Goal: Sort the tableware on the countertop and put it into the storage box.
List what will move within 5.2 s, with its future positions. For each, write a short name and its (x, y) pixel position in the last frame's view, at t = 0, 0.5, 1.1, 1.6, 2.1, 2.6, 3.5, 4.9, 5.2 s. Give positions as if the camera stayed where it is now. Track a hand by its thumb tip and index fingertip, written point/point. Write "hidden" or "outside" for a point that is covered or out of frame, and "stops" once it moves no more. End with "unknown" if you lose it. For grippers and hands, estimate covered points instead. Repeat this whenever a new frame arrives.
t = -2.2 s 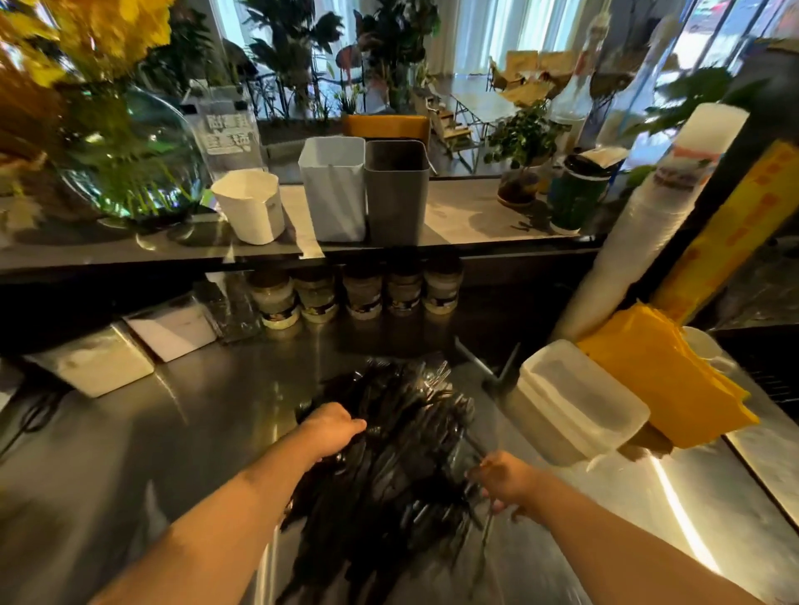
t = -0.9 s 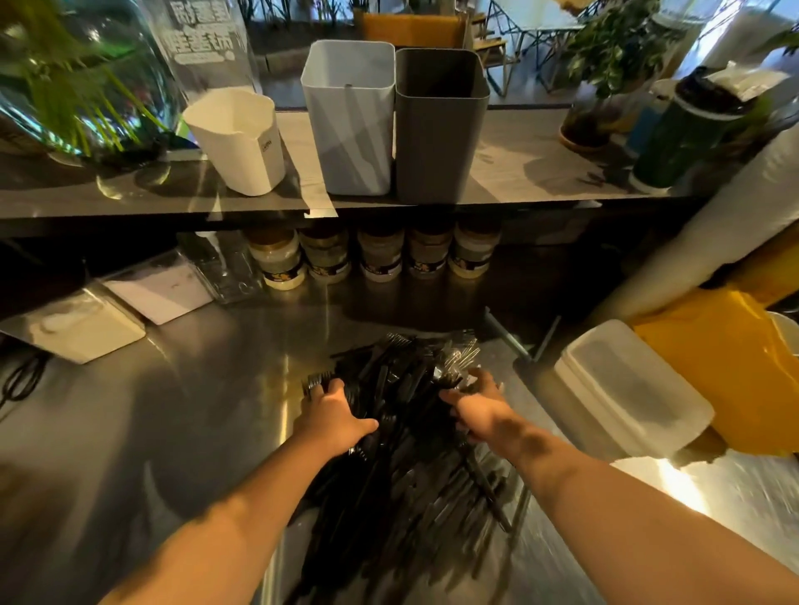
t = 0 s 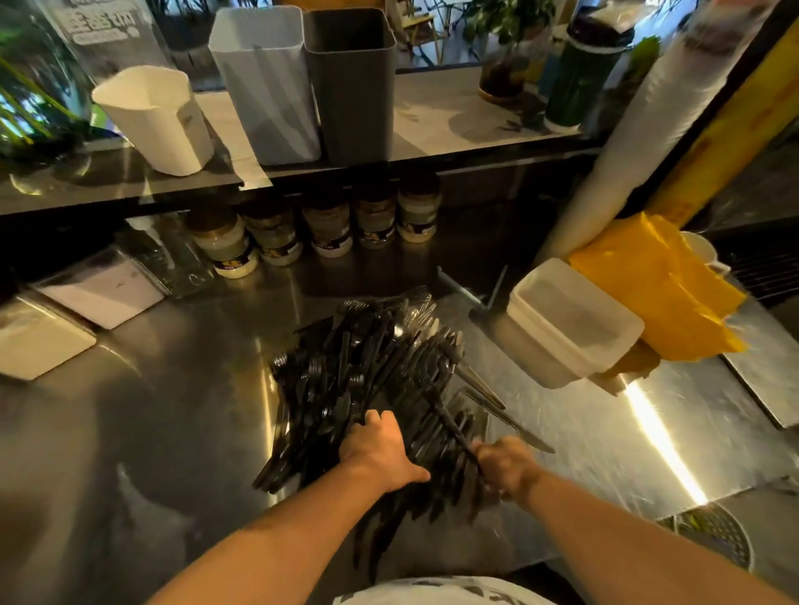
bunch of dark table knives: hidden (403, 413) (405, 407) (402, 387) (358, 276) (327, 199) (314, 176) (289, 168) (262, 158)
dark metal fork: hidden hidden hidden hidden (342, 221) (290, 124) (305, 99) (293, 77) (338, 8)
left hand: (430, 473)/(387, 420) (413, 452)/(398, 422) (394, 441)/(394, 420) (409, 413)/(403, 409) (374, 291)/(373, 295) (348, 184)/(342, 181) (356, 194)/(352, 189) (338, 190)/(319, 177) (303, 179)/(290, 178)
right hand: (472, 444)/(479, 466) (425, 425)/(423, 444) (435, 414)/(432, 435) (448, 395)/(438, 404) (408, 318)/(386, 342) (396, 280)/(368, 302) (374, 164)/(357, 184) (290, 13)/(301, 18) outside

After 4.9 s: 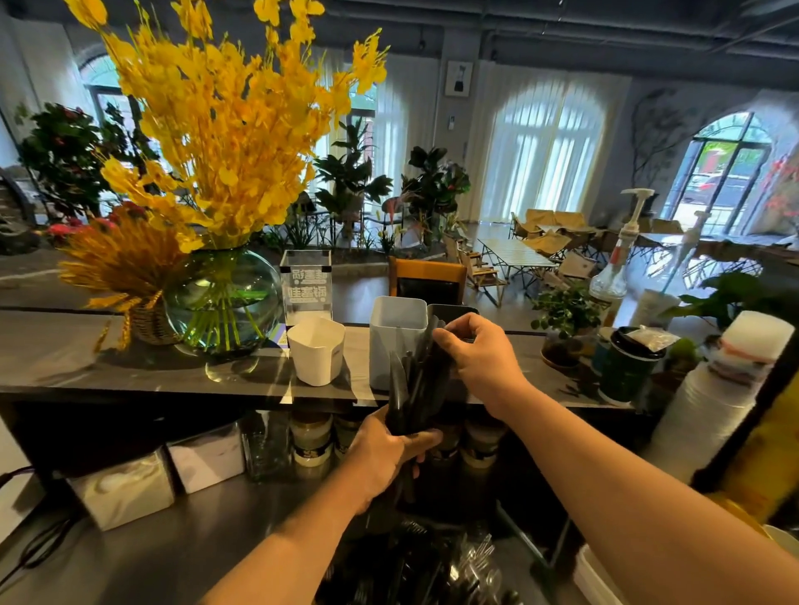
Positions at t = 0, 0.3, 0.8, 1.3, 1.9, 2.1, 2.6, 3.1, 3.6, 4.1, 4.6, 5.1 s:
bunch of dark table knives: (407, 412) (387, 398) (383, 393) (401, 397) (404, 406) (411, 409) (411, 407) (380, 414) (403, 412) (407, 407) (413, 400) (410, 275)
dark metal fork: (427, 362) (458, 324) (468, 312) hidden hidden hidden hidden hidden hidden hidden hidden hidden
left hand: (440, 436)/(426, 421) (413, 419)/(402, 414) (405, 396)/(410, 410) (417, 410)/(434, 410) (413, 412)/(419, 407) (420, 418)/(428, 408) (413, 422)/(426, 414) (390, 413)/(402, 395) (387, 372)/(408, 410) (405, 393)/(413, 405) (404, 386)/(415, 379) (414, 280)/(411, 273)
right hand: (434, 331)/(440, 334) (499, 274)/(502, 282) (476, 300)/(483, 298) (402, 375)/(400, 390) (441, 377)/(410, 382) (427, 376)/(415, 386) (428, 380)/(414, 384) (460, 368)/(450, 371) (383, 387)/(391, 406) (407, 383)/(414, 389) (407, 376)/(411, 375) (409, 249)/(404, 254)

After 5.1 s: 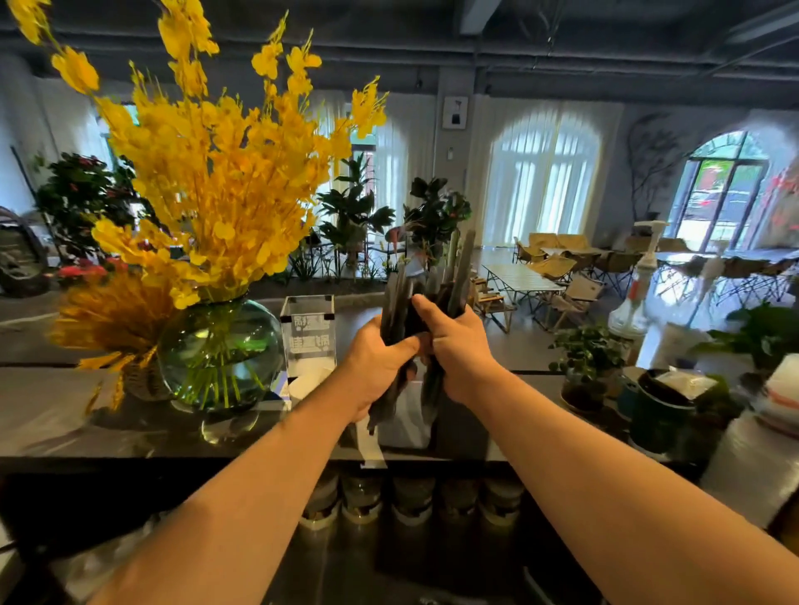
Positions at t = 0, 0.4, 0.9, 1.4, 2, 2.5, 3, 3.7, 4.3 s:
bunch of dark table knives: (418, 332) (414, 303) (410, 332) (411, 342) (410, 341) (412, 339) (413, 346) (409, 364) (409, 364)
left hand: (422, 335)/(419, 327) (416, 302)/(415, 303) (409, 318)/(416, 310) (405, 319)/(411, 312) (407, 314)/(414, 312) (418, 318)/(419, 313) (408, 324)/(421, 319) (396, 301)/(419, 316) (393, 314)/(404, 317)
right hand: (416, 302)/(410, 306) (421, 281)/(418, 280) (427, 316)/(417, 311) (431, 322)/(419, 311) (431, 316)/(417, 312) (412, 313)/(413, 317) (429, 315)/(424, 314) (463, 296)/(423, 315) (437, 315)/(425, 313)

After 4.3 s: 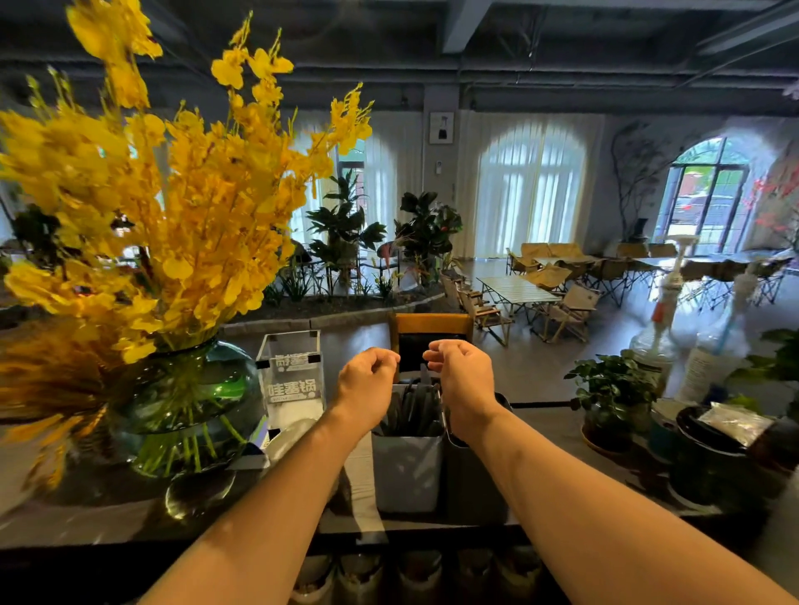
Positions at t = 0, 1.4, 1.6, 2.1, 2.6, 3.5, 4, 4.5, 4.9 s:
left hand: (389, 355)/(401, 357) outside outside outside outside outside outside outside outside
right hand: (440, 354)/(426, 353) outside outside outside outside outside outside outside outside

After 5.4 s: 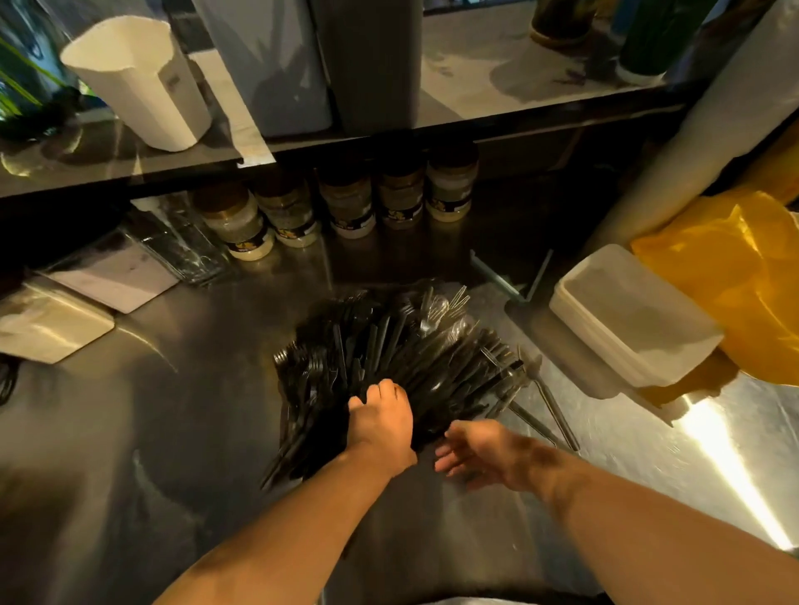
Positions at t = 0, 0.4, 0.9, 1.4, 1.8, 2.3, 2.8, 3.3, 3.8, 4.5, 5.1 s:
bunch of dark table knives: (399, 399) (411, 403) (417, 392) (399, 374) (384, 303) (358, 192) (315, 100) (210, 25) (189, 1) (211, 106) (204, 121)
left hand: (412, 443)/(391, 384) (400, 431)/(400, 397) (420, 406)/(406, 395) (402, 387)/(383, 382) (392, 317)/(375, 291) (374, 213)/(359, 197) (355, 148)/(323, 124) (275, 101)/(258, 68) (295, 113)/(277, 90) (275, 168)/(260, 142) (227, 175)/(202, 122)
right hand: (452, 430)/(441, 456) (464, 428)/(451, 451) (469, 401)/(454, 411) (466, 380)/(457, 387) (436, 343)/(414, 357) (405, 307)/(387, 334) (341, 235)/(280, 251) (362, 25)/(327, 60) unknown

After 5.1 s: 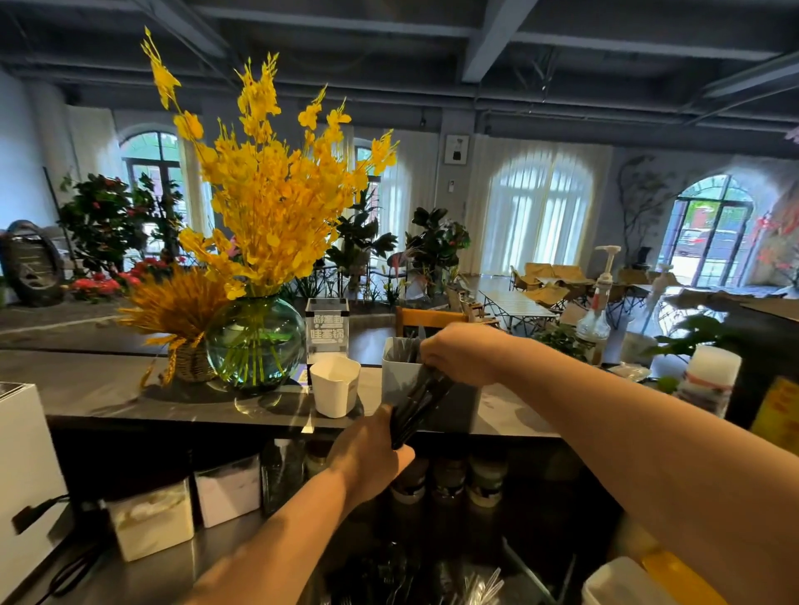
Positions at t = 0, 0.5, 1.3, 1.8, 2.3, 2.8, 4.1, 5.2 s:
bunch of dark table knives: (406, 422) (381, 401) (367, 396) (373, 389) (402, 399) (413, 401) (395, 411) (396, 409)
dark metal fork: (431, 387) (487, 341) hidden hidden hidden hidden hidden hidden
left hand: (408, 444)/(403, 421) (389, 426)/(385, 412) (383, 397)/(393, 391) (396, 394)/(397, 396) (413, 424)/(419, 433) (433, 435)/(432, 420) (416, 419)/(402, 419) (418, 405)/(403, 423)
right hand: (432, 357)/(436, 366) (496, 314)/(499, 319) (397, 403)/(367, 419) (406, 409)/(371, 410) (400, 362)/(394, 378) (414, 367)/(405, 374) (472, 340)/(475, 361) (473, 363)/(457, 375)

